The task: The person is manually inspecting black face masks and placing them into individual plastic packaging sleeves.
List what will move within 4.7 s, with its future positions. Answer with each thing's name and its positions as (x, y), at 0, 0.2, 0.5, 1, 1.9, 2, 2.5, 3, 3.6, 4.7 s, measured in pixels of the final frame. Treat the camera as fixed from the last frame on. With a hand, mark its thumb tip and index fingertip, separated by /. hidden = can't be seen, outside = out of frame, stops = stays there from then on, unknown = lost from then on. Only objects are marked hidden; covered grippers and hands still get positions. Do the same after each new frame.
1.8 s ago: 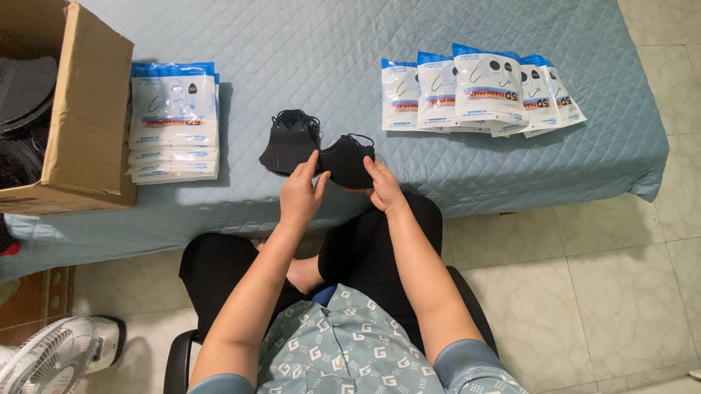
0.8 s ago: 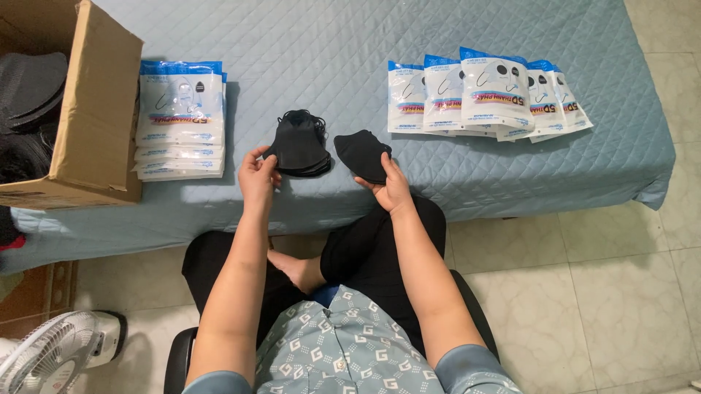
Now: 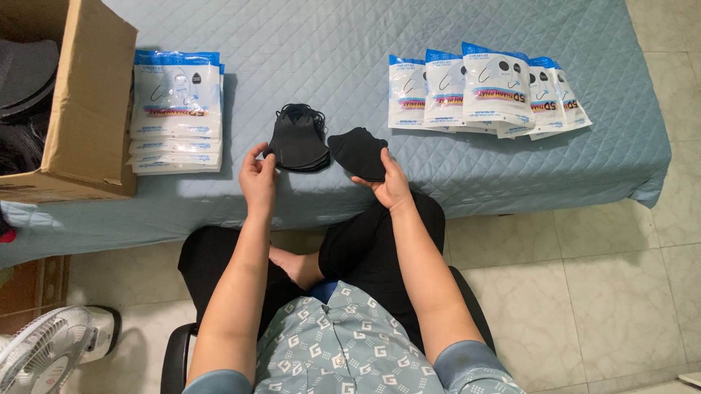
black face mask: hidden hidden hidden (346, 160) (293, 141) (295, 142) (294, 142) (289, 137) (289, 137) hidden
black face mask: hidden hidden hidden hidden hidden hidden hidden hidden (336, 157) (291, 141)
left hand: (271, 155)/(266, 145) (291, 159)/(291, 146) (324, 166)/(313, 140) (323, 166)/(322, 162) (269, 155)/(265, 143) (271, 156)/(267, 144) (270, 154)/(261, 141) (318, 163)/(313, 148) (310, 163)/(310, 157) (269, 158)/(263, 144)
right hand: (384, 146)/(368, 148) (380, 149)/(368, 147) (373, 152)/(365, 150) (367, 156)/(362, 154) (382, 148)/(368, 147) (382, 149)/(370, 145) (375, 153)/(368, 147) (366, 158)/(362, 153) (367, 156)/(361, 152) (374, 153)/(365, 149)

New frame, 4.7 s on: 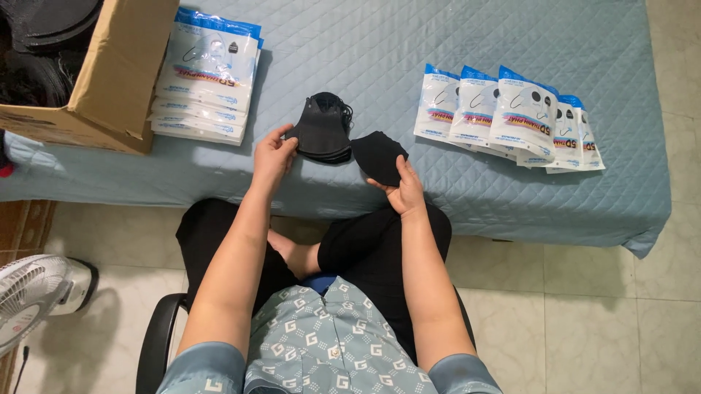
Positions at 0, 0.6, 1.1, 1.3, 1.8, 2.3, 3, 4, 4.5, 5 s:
stack of black face masks: (326, 136) (326, 136) (326, 136) (326, 136) (326, 136) (314, 134) (289, 166) (242, 225) (251, 214) (244, 210)
thin bunch of black face masks: (379, 158) (371, 163) (379, 166) (386, 162) (331, 138) hidden hidden hidden hidden hidden
black face mask: hidden (369, 163) (345, 121) (325, 130) hidden hidden hidden hidden hidden hidden
white and blue plastic sleeve: (210, 60) (210, 60) (210, 60) (210, 60) (210, 60) (210, 60) (210, 60) (210, 60) (211, 66) (232, 69)
left hand: (294, 141)/(291, 126) (349, 160)/(346, 146) (317, 124)/(315, 113) (303, 131)/(302, 117) (292, 120)/(295, 119) (315, 142)/(300, 131) (290, 156)/(291, 145) (278, 214)/(276, 195) (281, 205)/(280, 190) (273, 206)/(270, 190)
right hand: (400, 155)/(391, 150) (386, 159)/(380, 157) (396, 158)/(386, 155) (402, 159)/(396, 151) (355, 129)/(358, 116) (333, 144)/(350, 124) (325, 162)/(325, 160) (265, 195)/(267, 191) (225, 116)/(218, 89) (254, 103)/(258, 99)

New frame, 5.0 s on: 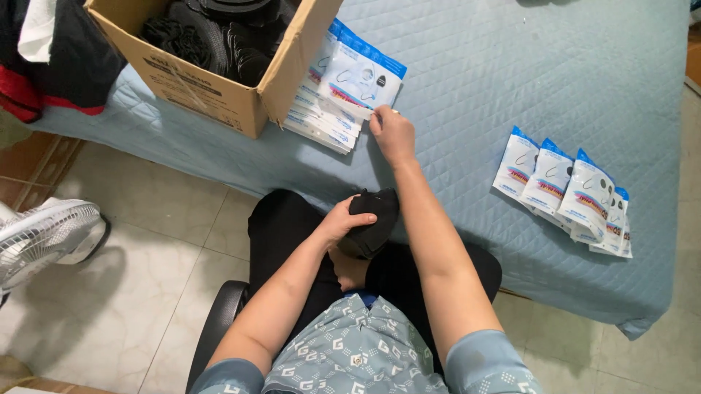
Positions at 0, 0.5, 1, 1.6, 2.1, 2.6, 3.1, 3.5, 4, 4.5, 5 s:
stack of black face masks: (372, 222) (398, 243) (435, 290) (426, 296) (412, 296) (420, 307) (438, 298) (452, 291) (453, 312) hidden hidden
white and blue plastic sleeve: (361, 79) (435, 178) (457, 225) (455, 253) (448, 251) (439, 264) (422, 265) (423, 258) (423, 283) (417, 243) (430, 227)
left hand: (379, 221)/(374, 203) (388, 236)/(387, 216) (410, 272)/(414, 236) (398, 267)/(393, 256) (375, 267)/(383, 252) (392, 265)/(393, 243) (400, 270)/(401, 251) (402, 274)/(395, 246) (379, 240)/(386, 259) (394, 256)/(365, 214) (389, 256)/(366, 222)
right hand: (373, 116)/(376, 114) (416, 215)/(424, 218) (430, 251)/(433, 257) (428, 272)/(429, 275) (418, 278)/(419, 278) (412, 287)/(409, 285) (413, 292)/(413, 293) (430, 274)/(429, 268) (441, 293)/(438, 289) (444, 271)/(442, 246) (429, 245)/(418, 243)

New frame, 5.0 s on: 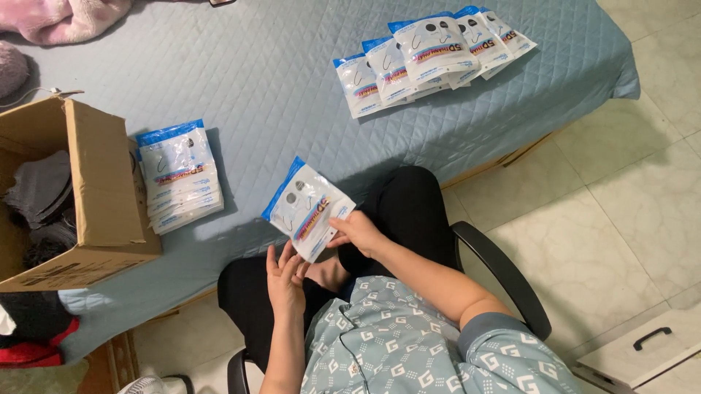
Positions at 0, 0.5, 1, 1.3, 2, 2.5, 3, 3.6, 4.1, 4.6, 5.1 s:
white and blue plastic sleeve: (308, 208) (335, 88) stops
thick bunch of black face masks: (41, 188) (41, 188) (41, 188) (41, 188) (41, 188) (59, 178) (63, 176) outside (194, 191) (277, 175) (280, 169)
left hand: (298, 256)/(270, 246) (292, 253)/(276, 242) (302, 255)/(300, 244) (289, 251)/(287, 240) (14, 204)/(14, 200) (58, 193)/(37, 212) (68, 196)/(0, 202) (6, 181)/outside (170, 217)/(165, 198) (166, 182)/(150, 160) (96, 176)/(85, 170)
right hand: (327, 219)/(328, 222) (340, 103)/(347, 108) (338, 149)/(333, 145) (279, 184)/(279, 163) (252, 192)/(252, 167) (253, 191)/(251, 166) (250, 191)/(250, 165) (250, 190)/(249, 165) (271, 155)/(250, 188) (272, 178)/(272, 164) (276, 171)/(277, 164)

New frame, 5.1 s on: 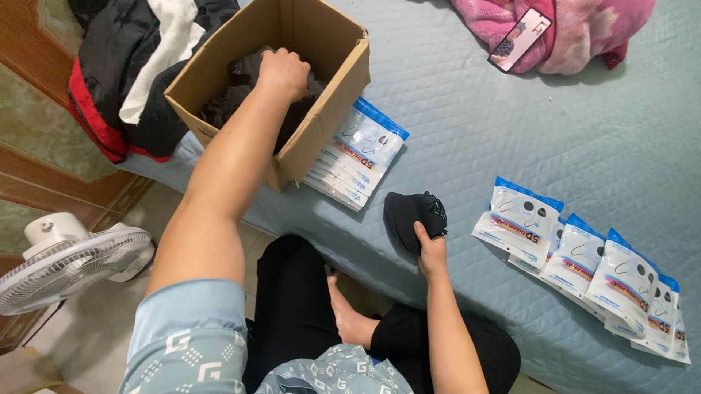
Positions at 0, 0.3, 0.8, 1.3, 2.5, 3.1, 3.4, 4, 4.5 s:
thick bunch of black face masks: (414, 219) (413, 220) (413, 220) (414, 219) (452, 245) (438, 255) (442, 286) (463, 275) (465, 272)
left hand: (306, 87)/(302, 72) (296, 93)/(303, 77) (285, 81)/(289, 61) (270, 68)/(281, 63) (422, 251)/(433, 232) (442, 264)/(425, 227) (451, 301)/(442, 257) (443, 270)/(439, 243) (439, 257)/(440, 255)
right hand: (417, 224)/(418, 214) (417, 224)/(417, 214) (416, 224)/(418, 213) (416, 223)/(417, 215) (448, 263)/(483, 236) (467, 269)/(460, 256) (449, 277)/(432, 269) (480, 267)/(456, 260) (481, 265)/(458, 257)

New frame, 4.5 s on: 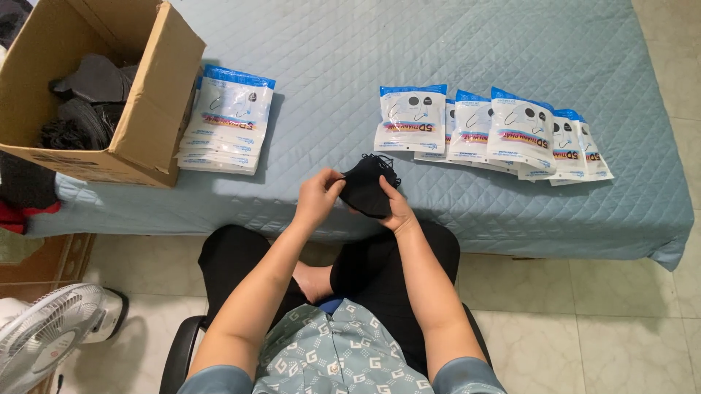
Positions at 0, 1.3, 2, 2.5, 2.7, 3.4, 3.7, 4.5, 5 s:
thick bunch of black face masks: (368, 186) (374, 181) (373, 183) (378, 184) (386, 176) (384, 179) (382, 180) (384, 182) (380, 186)
black face mask: (364, 184) (313, 171) (304, 176) (304, 176) (304, 176) hidden hidden hidden hidden
black face mask: hidden hidden (363, 182) (345, 161) (315, 153) (310, 171) (309, 171) (309, 156) (309, 156)
left hand: (342, 183)/(342, 181) (294, 172)/(293, 165) (348, 182)/(344, 172) (326, 162)/(325, 156) (298, 161)/(297, 155) (294, 173)/(294, 163) (303, 181)/(298, 162) (326, 182)/(322, 169) (353, 186)/(347, 173)
right hand: (379, 173)/(358, 176) (386, 175)/(371, 178) (379, 179)/(368, 178) (386, 175)/(372, 176) (397, 172)/(387, 171) (398, 173)/(386, 173) (404, 173)/(387, 172) (399, 180)/(388, 177) (387, 191)/(379, 183)

